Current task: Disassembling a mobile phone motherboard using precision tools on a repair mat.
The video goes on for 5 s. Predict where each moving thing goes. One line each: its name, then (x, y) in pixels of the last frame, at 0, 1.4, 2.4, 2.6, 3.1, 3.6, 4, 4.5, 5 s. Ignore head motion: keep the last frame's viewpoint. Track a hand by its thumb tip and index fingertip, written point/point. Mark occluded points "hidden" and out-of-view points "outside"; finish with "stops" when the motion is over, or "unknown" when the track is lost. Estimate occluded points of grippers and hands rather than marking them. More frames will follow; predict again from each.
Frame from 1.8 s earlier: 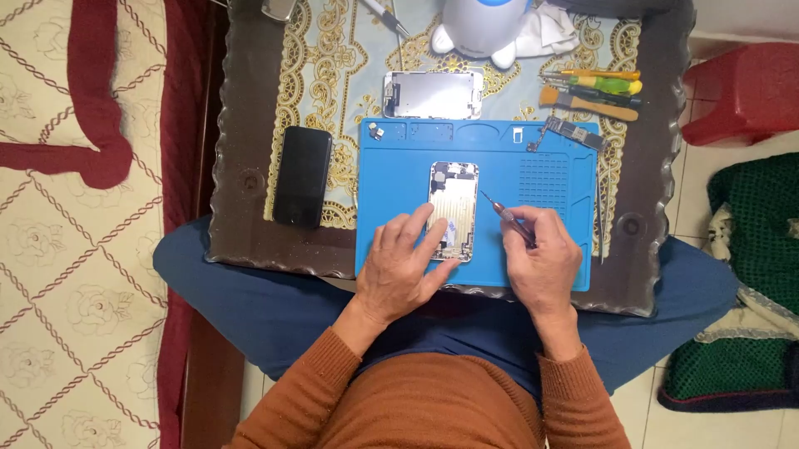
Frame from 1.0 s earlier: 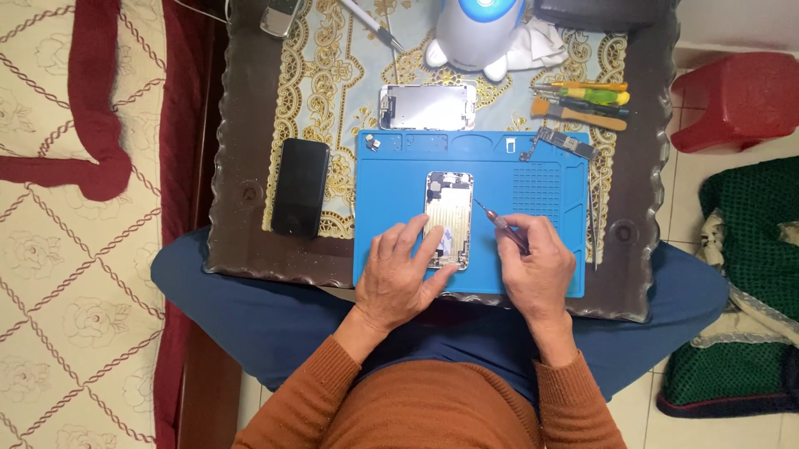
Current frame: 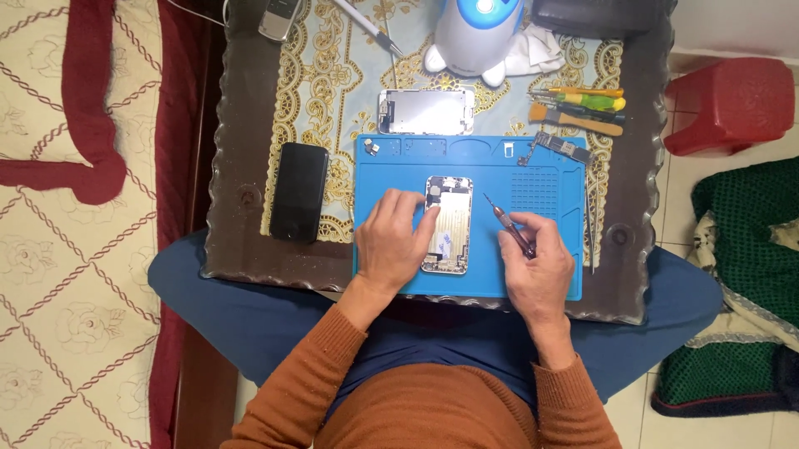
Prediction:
precision screwdriver: (509, 226) (525, 221) (478, 198) (473, 195) (469, 195) (452, 189) (450, 194) stops
left hand: (438, 208)/(423, 200) (421, 201)/(421, 201) (422, 200)/(421, 201) (421, 200)/(422, 201) (428, 205)/(423, 206) (468, 275)/(452, 262) stops
right hand: (502, 234)/(512, 218) (523, 230)/(530, 214) (475, 197)/(482, 194) (471, 194)/(478, 191) (465, 195)/(476, 193) (441, 181)/(478, 187) (448, 187)/(465, 189) (444, 189)/(460, 192) (444, 180)/(453, 177)

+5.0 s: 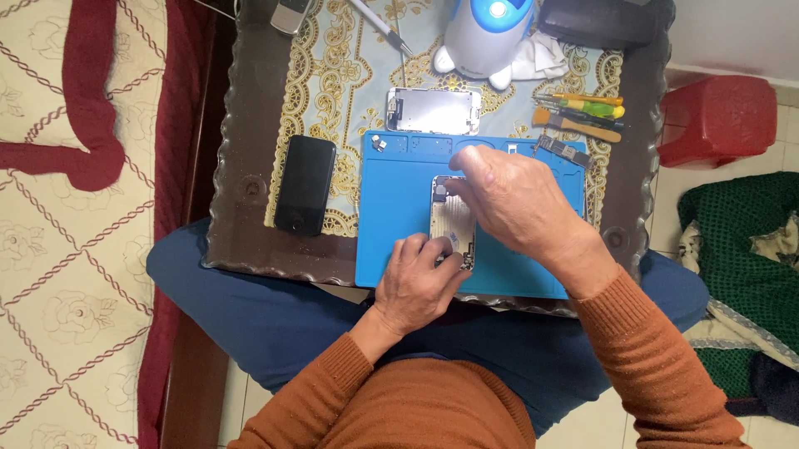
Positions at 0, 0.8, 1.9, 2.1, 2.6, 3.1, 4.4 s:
precision screwdriver: (456, 188) (458, 188) (460, 190) (460, 190) (462, 191) (468, 190) (519, 183)
right hand: (454, 177)/(463, 174) (468, 180)/(460, 167) (474, 182)/(462, 159) (470, 182)/(464, 157) (475, 184)/(462, 158) (485, 181)/(472, 154) (543, 177)/(527, 169)

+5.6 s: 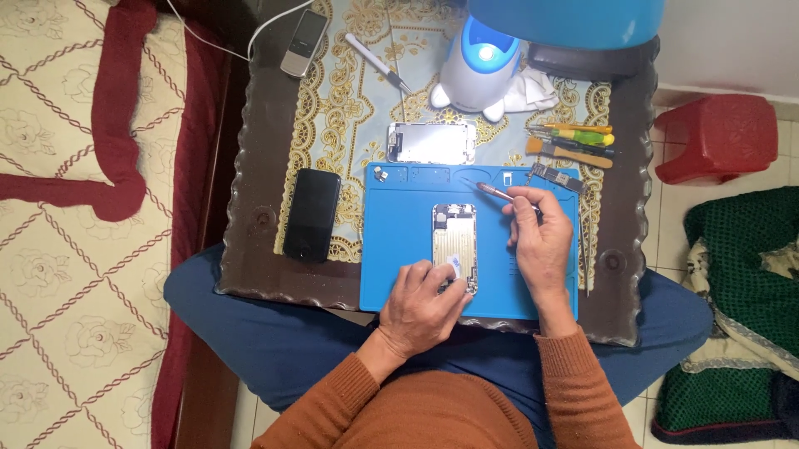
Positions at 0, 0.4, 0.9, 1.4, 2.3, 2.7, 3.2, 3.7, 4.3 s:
precision screwdriver: (502, 196) (497, 194) (491, 196) (490, 197) (494, 199) (496, 199) (496, 200) (499, 200) (496, 247)
left hand: (468, 290)/(459, 286) (468, 290)/(461, 286) (459, 280)/(452, 268) (438, 173)/(455, 176) (431, 185)/(439, 185) (433, 186)/(439, 180) (431, 196)/(438, 189) (426, 202)/(434, 197) (441, 239)/(428, 211)
right hand: (521, 197)/(508, 193) (512, 196)/(503, 191) (507, 201)/(499, 194) (507, 201)/(497, 196) (513, 201)/(504, 197) (513, 202)/(503, 198) (513, 203)/(503, 199) (516, 203)/(508, 198) (499, 261)/(500, 246)

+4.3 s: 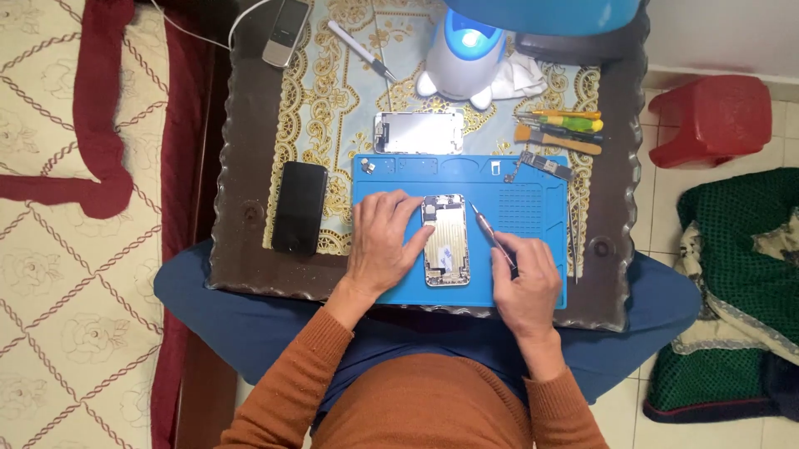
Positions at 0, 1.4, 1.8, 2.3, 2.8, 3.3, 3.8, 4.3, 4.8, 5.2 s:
small phone camera module: (429, 210) (429, 210) (429, 210) (434, 209) (434, 206) (439, 207) (494, 188) (495, 169) (493, 175) (493, 175)
left hand: (435, 227)/(422, 199) (437, 226)/(427, 195) (436, 219)/(429, 196) (439, 216)/(430, 195) (436, 216)/(429, 195) (421, 211)/(422, 195) (421, 210)/(416, 211) (419, 209)/(415, 213) (419, 211)/(416, 214) (426, 215)/(418, 212)
right hand: (494, 248)/(494, 233) (487, 244)/(490, 233) (487, 246)/(489, 234) (490, 246)/(491, 232) (437, 213)/(431, 211) (449, 212)/(447, 209) (497, 198)/(501, 193) (499, 173)/(501, 176) (516, 223)/(517, 219) (499, 241)/(505, 242)

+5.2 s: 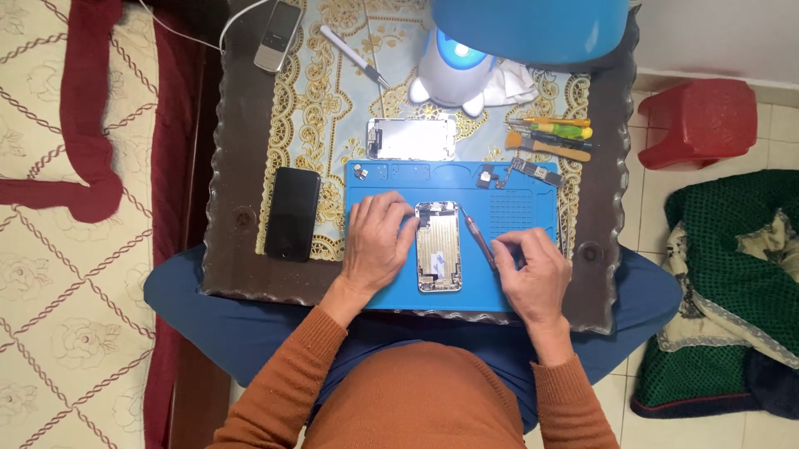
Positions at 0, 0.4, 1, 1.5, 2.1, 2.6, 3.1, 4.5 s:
precision screwdriver: (479, 238) (479, 238) (479, 238) (479, 238) (479, 238) (479, 238) (481, 238) (434, 203)
left hand: (419, 216)/(412, 214) (432, 228)/(415, 206) (428, 230)/(424, 209) (425, 228)/(428, 210) (423, 228)/(431, 204) (424, 231)/(426, 214) (424, 228)/(425, 213) (420, 239)/(414, 212)
right hand: (492, 241)/(498, 242) (495, 237)/(499, 243) (497, 236)/(501, 242) (497, 236)/(501, 242) (497, 237)/(501, 244) (497, 236)/(501, 243) (491, 237)/(501, 241) (435, 195)/(441, 192)

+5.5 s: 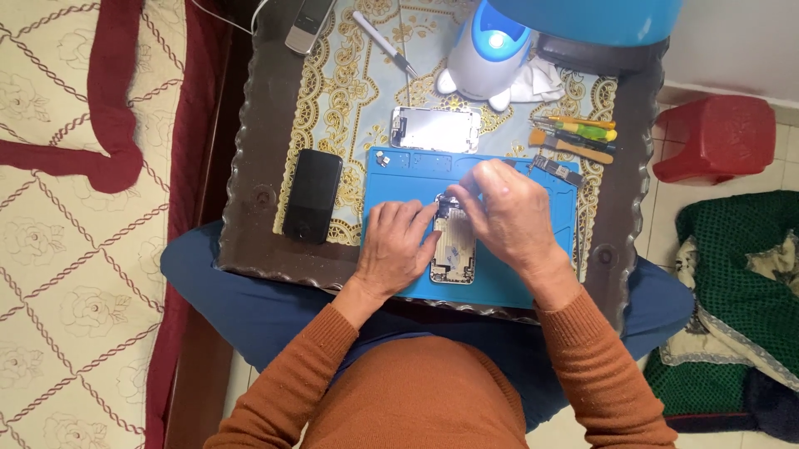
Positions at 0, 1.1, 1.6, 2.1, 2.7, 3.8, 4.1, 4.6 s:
right hand: (452, 186)/(467, 189) (448, 180)/(457, 192) (452, 176)/(455, 178) (455, 175)/(454, 178) (441, 177)/(450, 177) (462, 180)/(450, 166) stops

